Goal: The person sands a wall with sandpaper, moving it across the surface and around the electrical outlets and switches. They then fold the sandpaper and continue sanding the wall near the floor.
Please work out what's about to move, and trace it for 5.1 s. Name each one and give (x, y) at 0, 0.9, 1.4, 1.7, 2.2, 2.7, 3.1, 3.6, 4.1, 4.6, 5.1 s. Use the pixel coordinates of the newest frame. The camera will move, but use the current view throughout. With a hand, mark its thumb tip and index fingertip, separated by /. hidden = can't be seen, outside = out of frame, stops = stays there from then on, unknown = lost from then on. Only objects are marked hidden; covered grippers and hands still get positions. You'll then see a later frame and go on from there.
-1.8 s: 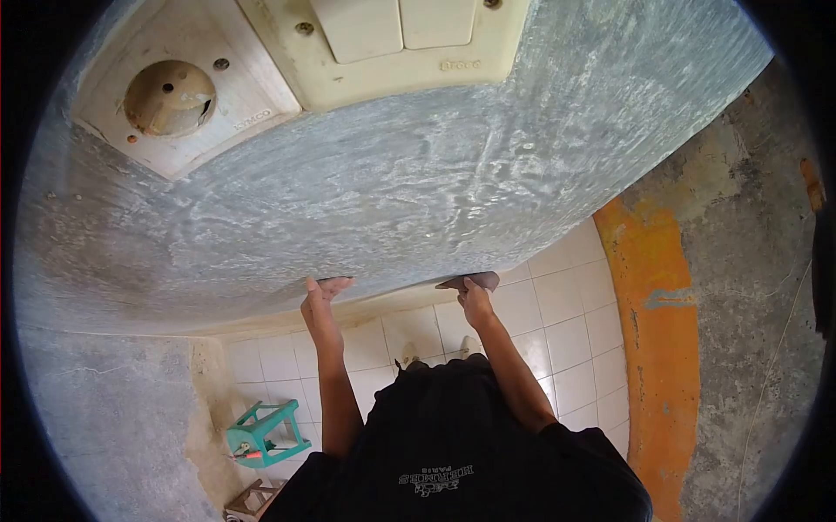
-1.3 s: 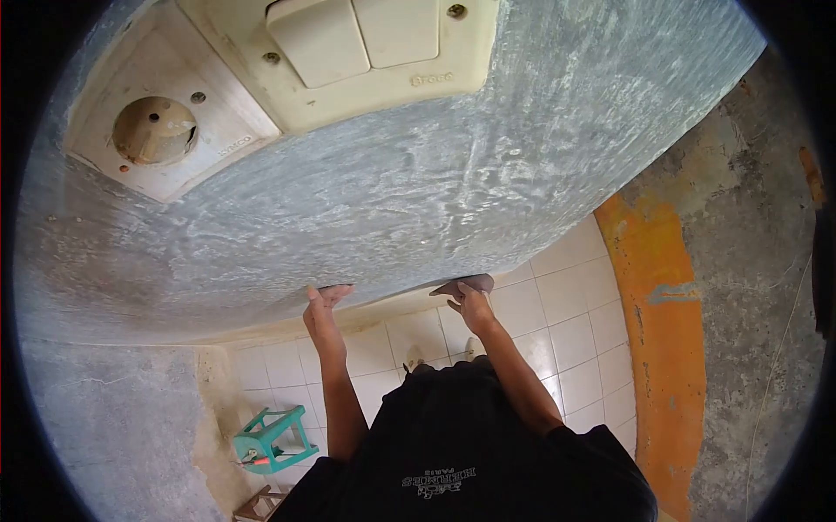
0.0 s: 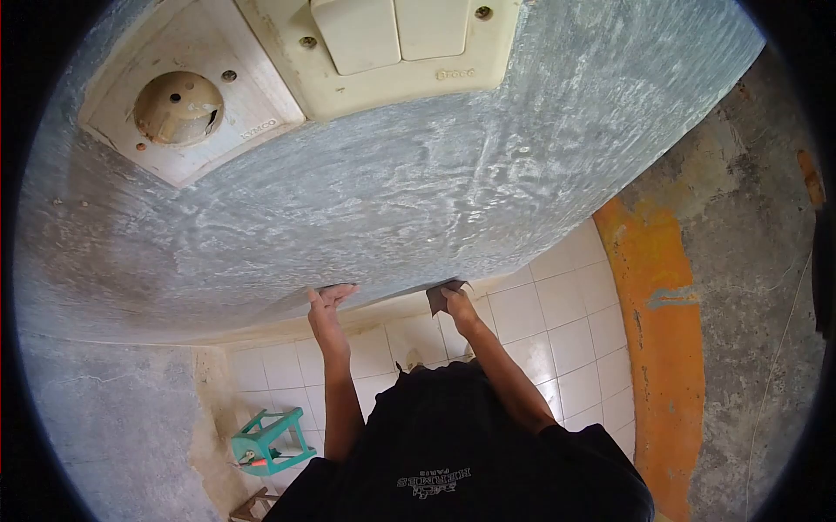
dark brown sandpaper sheet: (443, 295) (442, 295) (433, 299) (430, 299) (428, 300) (436, 299) (445, 297) (450, 298) (463, 295) (477, 291) (490, 290)
left hand: (308, 295)/(346, 289) (308, 295)/(345, 290) (310, 294)/(347, 289) (312, 293)/(347, 289) (315, 292)/(347, 290) (315, 293)/(347, 288) (319, 295)/(348, 288) (345, 303)/(371, 295) (379, 298)/(399, 289) (406, 288)/(423, 282) (442, 268)/(452, 263)
right hand: (443, 287)/(436, 287) (446, 286)/(438, 274) (435, 291)/(426, 290) (431, 293)/(426, 291) (431, 294)/(426, 293) (441, 294)/(435, 291) (447, 291)/(443, 288) (455, 287)/(447, 285) (469, 288)/(462, 286) (483, 283)/(474, 281) (496, 280)/(487, 279)

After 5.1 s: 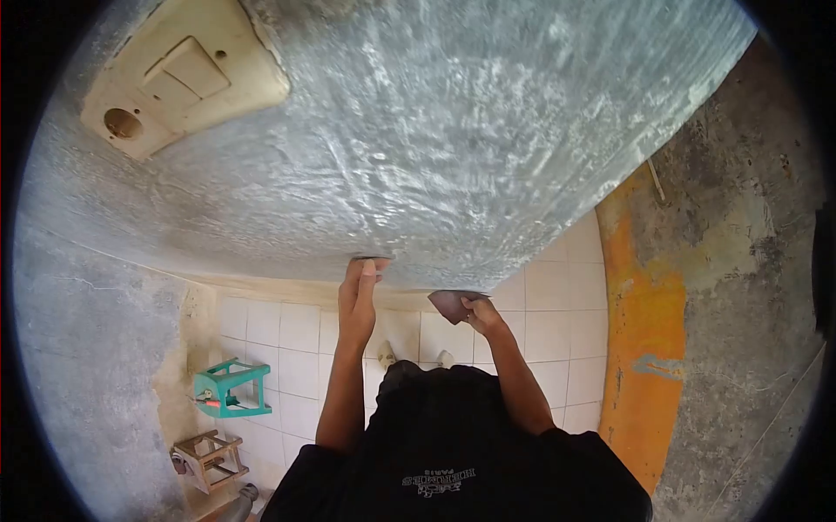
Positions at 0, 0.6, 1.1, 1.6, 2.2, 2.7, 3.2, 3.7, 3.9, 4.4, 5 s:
dark brown sandpaper sheet: (455, 304) (460, 303) (468, 305) (470, 304) (467, 305) (463, 304) (445, 299) (413, 299) (404, 299) (381, 296) (339, 292)
left hand: (368, 264)/(387, 263) (380, 265)/(394, 265) (383, 266)/(393, 265) (382, 265)/(392, 266) (388, 268)/(395, 266) (390, 268)/(392, 267) (392, 273)/(392, 265) (335, 269)/(344, 264) (306, 270)/(318, 264) (280, 275)/(292, 266) (242, 264)/(257, 263)
right hand: (462, 296)/(455, 293) (466, 296)/(460, 293) (475, 301)/(467, 298) (477, 297)/(469, 293) (474, 299)/(468, 298) (471, 297)/(464, 295) (452, 294)/(445, 289) (416, 291)/(411, 285) (406, 292)/(403, 285) (380, 290)/(383, 281) (340, 288)/(342, 277)

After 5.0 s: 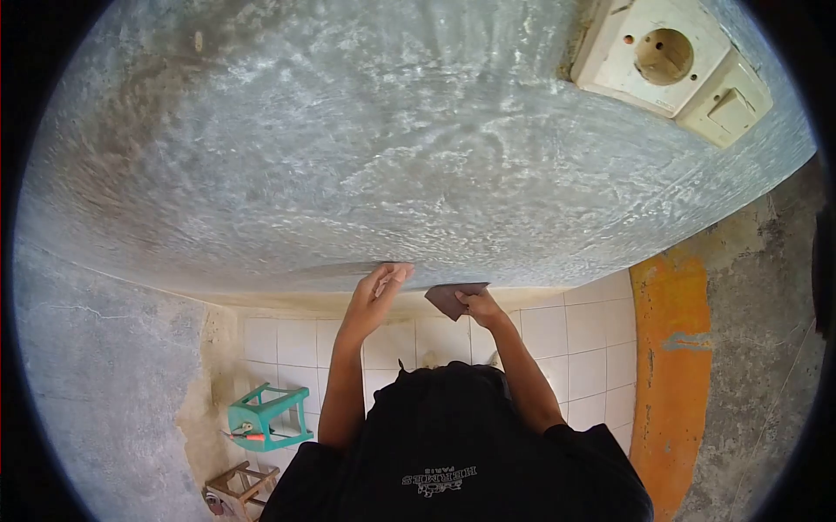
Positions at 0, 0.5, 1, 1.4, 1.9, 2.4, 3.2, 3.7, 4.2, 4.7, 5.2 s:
dark brown sandpaper sheet: (453, 298) (445, 297) (442, 299) (436, 298) (426, 296) (406, 298) (382, 298) (381, 297) (366, 293) (360, 288) (361, 287)
left hand: (400, 270)/(409, 269) (390, 270)/(401, 270) (389, 269)/(401, 271) (374, 276)/(382, 273) (334, 289)/(340, 283) (299, 283)/(306, 279) (282, 274)/(291, 276) (284, 275)/(291, 277) stops
right hand: (456, 294)/(454, 282) (447, 296)/(444, 289) (443, 296)/(440, 292) (440, 293)/(435, 287) (432, 286)/(427, 280) (409, 291)/(404, 288) (384, 290)/(379, 289) (383, 293)/(379, 290) (370, 286)/(366, 284) (363, 279)/(358, 277) (368, 280)/(364, 277)

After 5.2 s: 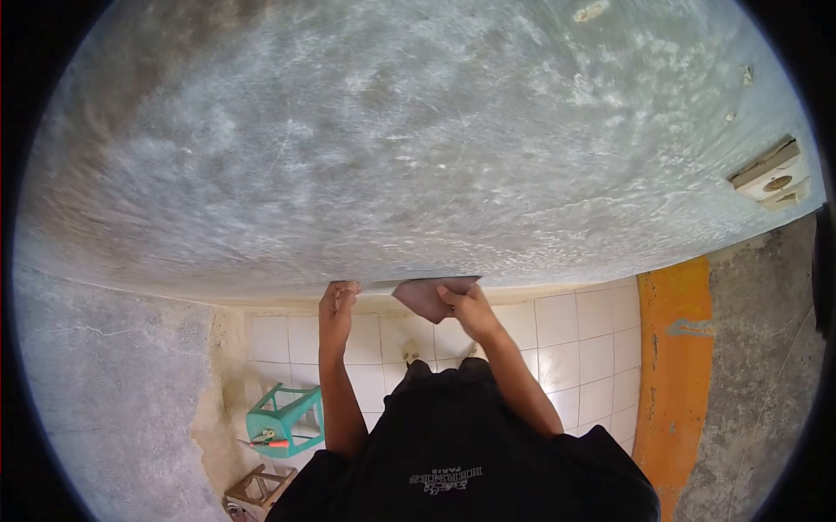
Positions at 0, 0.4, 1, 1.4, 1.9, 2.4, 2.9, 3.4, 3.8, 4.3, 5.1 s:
dark brown sandpaper sheet: (432, 296) (445, 297) (437, 293) (434, 297) (424, 295) (408, 293) (392, 296) (397, 301) (388, 299) (405, 302) (414, 303)
left hand: (352, 286)/(356, 288) (351, 286)/(355, 287) (350, 285)/(355, 287) (350, 284)/(355, 288) (340, 287)/(350, 285) (310, 302)/(318, 297) (299, 303)/(304, 291) (295, 292)/(302, 285) (294, 293)/(300, 284) (296, 294)/(300, 284) (302, 295)/(303, 284)
right hand: (442, 289)/(434, 285) (450, 286)/(440, 282) (444, 286)/(434, 282) (443, 287)/(434, 284) (428, 287)/(422, 279) (413, 285)/(410, 275) (396, 290)/(391, 286) (400, 295)/(396, 290) (395, 295)/(389, 293) (408, 297)/(405, 293) (418, 296)/(417, 294)

